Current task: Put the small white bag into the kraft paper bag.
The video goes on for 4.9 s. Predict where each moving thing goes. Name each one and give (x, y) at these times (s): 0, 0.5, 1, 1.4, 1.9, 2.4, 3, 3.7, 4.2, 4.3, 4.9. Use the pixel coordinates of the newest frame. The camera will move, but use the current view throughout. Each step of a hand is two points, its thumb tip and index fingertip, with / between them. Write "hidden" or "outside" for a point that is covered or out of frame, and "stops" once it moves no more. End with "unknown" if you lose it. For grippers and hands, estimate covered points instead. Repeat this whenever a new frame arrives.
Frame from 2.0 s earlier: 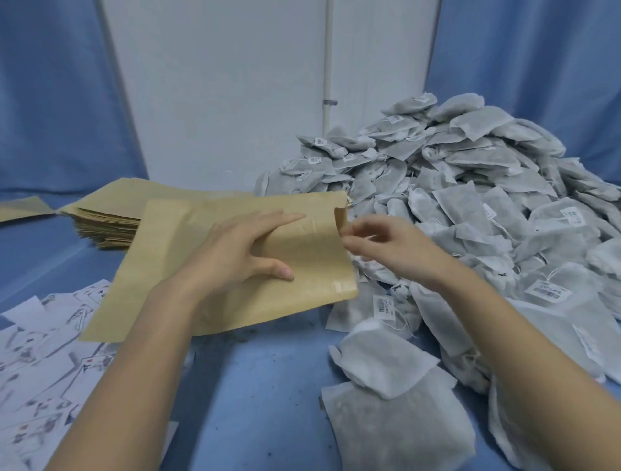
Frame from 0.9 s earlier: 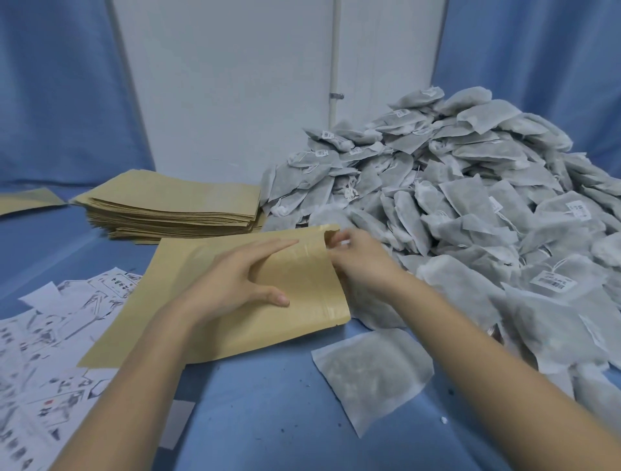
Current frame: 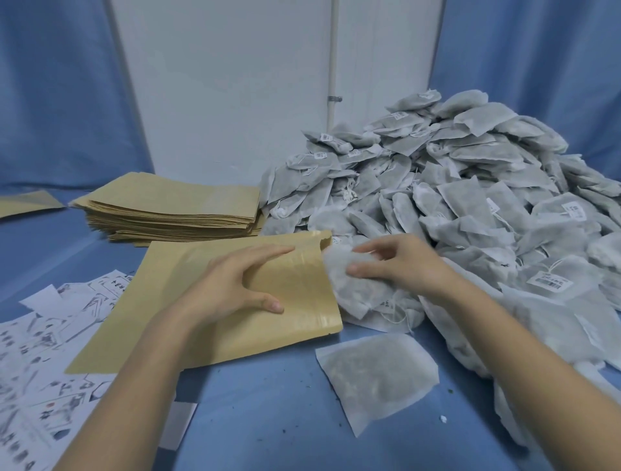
kraft paper bag with window: (218, 298) (225, 301) (208, 300) (210, 303) (245, 275) (46, 265) outside outside outside outside (4, 308)
small white sachet: (377, 377) (377, 377) (380, 376) (360, 278) hidden hidden hidden hidden hidden hidden hidden
white printed paper label: hidden hidden hidden hidden hidden hidden (171, 283) (166, 257) (27, 268) (45, 279) hidden
left hand: (283, 313)/(297, 247) (288, 314)/(303, 247) (273, 309)/(287, 245) (276, 312)/(291, 247) (308, 289)/(317, 213) (147, 268)/(154, 188) (51, 261)/(69, 239) (87, 250)/(100, 235) (88, 243)/(115, 238) (89, 247)/(114, 235) (55, 279)/(62, 233)
right hand: (343, 269)/(347, 252) (293, 285)/(286, 290) (373, 378)/(351, 346) (347, 267)/(358, 275) unknown

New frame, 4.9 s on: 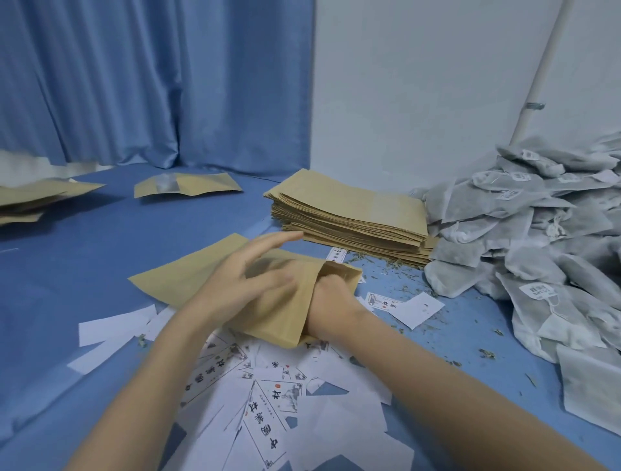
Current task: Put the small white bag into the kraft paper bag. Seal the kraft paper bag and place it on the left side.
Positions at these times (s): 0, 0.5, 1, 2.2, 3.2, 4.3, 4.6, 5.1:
kraft paper bag with window: (247, 286) (239, 284) (306, 228) (480, 277) (514, 292) (476, 288) (474, 289) (485, 292)
left hand: (300, 278)/(305, 234) (272, 333)/(306, 265) (300, 195)/(328, 160) (451, 115)/(462, 127) (508, 115)/(517, 128) (502, 106)/(436, 158) (459, 121)/(426, 155) (520, 220)/(491, 205)
right hand: (297, 294)/(291, 290) (296, 310)/(291, 308) (334, 200)/(333, 209) outside (523, 126)/(552, 130) (570, 142)/outside (584, 145)/outside (609, 130)/outside

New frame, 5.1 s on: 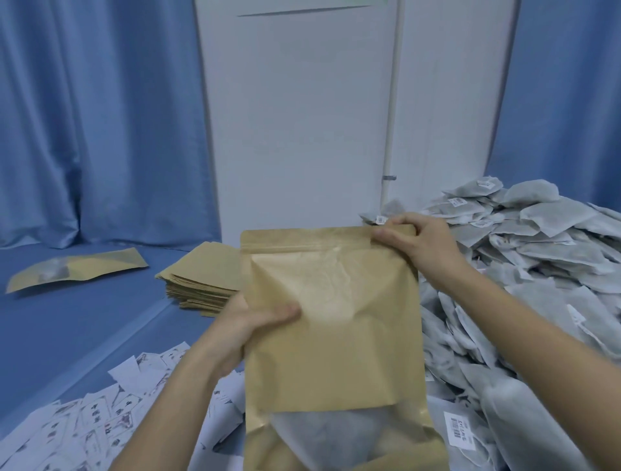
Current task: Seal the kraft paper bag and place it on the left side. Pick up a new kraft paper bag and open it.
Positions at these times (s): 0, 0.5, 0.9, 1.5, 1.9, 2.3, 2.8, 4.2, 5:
kraft paper bag with window: (337, 352) (303, 301) (45, 240) (24, 292) stops
kraft paper bag with window: (206, 265) (206, 265) (206, 265) (227, 274) (151, 257) (152, 302) (202, 385) (258, 376) (266, 342)
left hand: (302, 307)/(299, 290) (202, 268)/(246, 272) (116, 291)/(149, 298) (194, 288)/(197, 300) (198, 287)/(204, 281) (172, 325)/(197, 263) (264, 356)/(250, 304) (300, 318)/(298, 332) (317, 351)/(331, 338)
right hand: (369, 227)/(379, 232) (351, 299)/(340, 293) (138, 238)/(136, 255) (250, 308)/(246, 287) (208, 327)/(201, 293) (276, 247)/(257, 259) (284, 328)/(283, 328) (319, 327)/(320, 348) (344, 318)/(336, 313)

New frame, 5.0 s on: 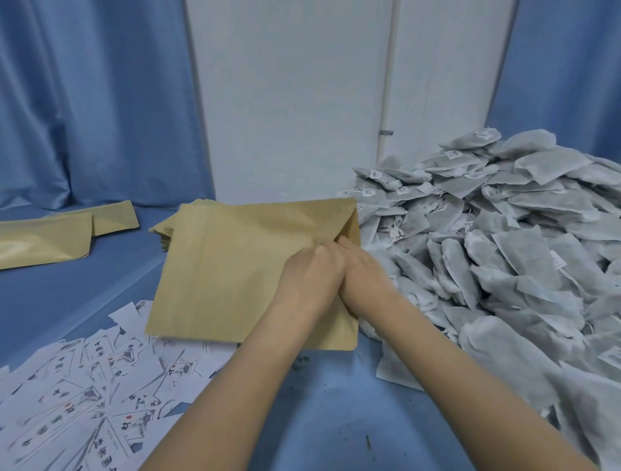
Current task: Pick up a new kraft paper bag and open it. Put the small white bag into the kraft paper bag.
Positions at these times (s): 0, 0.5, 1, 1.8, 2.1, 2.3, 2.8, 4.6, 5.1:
kraft paper bag with window: (252, 272) (264, 269) (274, 266) (256, 291) (275, 287) (282, 291) (269, 287) (282, 289) (305, 290)
small white sachet with barcode tag: hidden hidden hidden (391, 271) (373, 293) (362, 290) hidden hidden hidden

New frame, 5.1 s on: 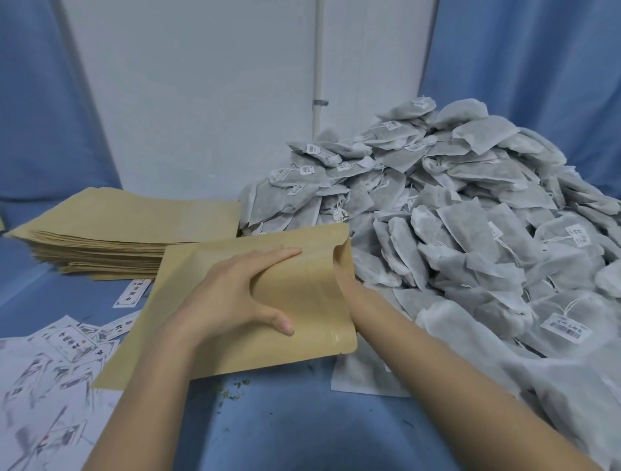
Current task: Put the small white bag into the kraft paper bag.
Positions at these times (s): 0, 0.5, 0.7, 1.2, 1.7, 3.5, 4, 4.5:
kraft paper bag with window: (233, 303) (228, 307) (221, 308) (232, 307) (224, 299) (310, 290) (189, 278) outside
small white sachet with barcode tag: (367, 374) (384, 369) (377, 345) hidden hidden hidden hidden hidden
left hand: (294, 336)/(308, 248) (294, 335)/(302, 250) (289, 336)/(299, 250) (288, 341)/(306, 254) (284, 327)/(291, 240) (368, 333)/(384, 252) (263, 311)/(291, 217) (50, 380)/(85, 287)

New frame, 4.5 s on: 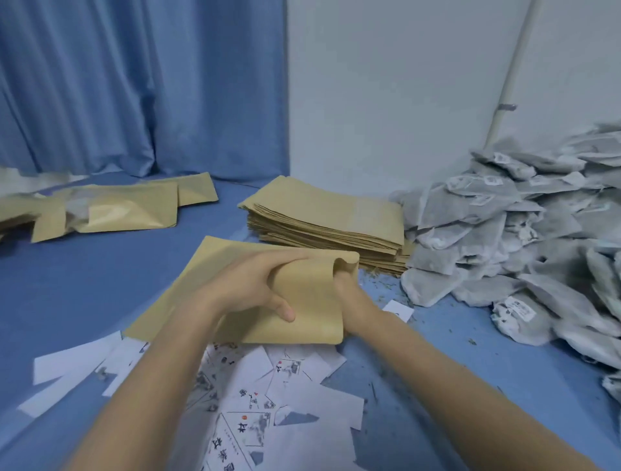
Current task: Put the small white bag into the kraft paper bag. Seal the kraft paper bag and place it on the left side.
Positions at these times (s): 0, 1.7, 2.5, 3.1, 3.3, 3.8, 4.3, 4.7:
kraft paper bag with window: (252, 293) (456, 185) (531, 272) (548, 270) (552, 272) (561, 274) (542, 276) (516, 269)
left hand: (291, 321)/(315, 256) (463, 164)/(494, 104) (430, 107)/(447, 107) (471, 133)/(462, 127) (490, 135)/(492, 130) (515, 124)/(484, 153) (458, 137)/(458, 156) (433, 135)/(436, 149)
right hand: (320, 286)/(312, 286) (432, 146)/(436, 171) outside (576, 117)/(565, 104) (502, 136)/(502, 136) (494, 139)/(556, 135) (540, 155)/(616, 135) (583, 150)/outside

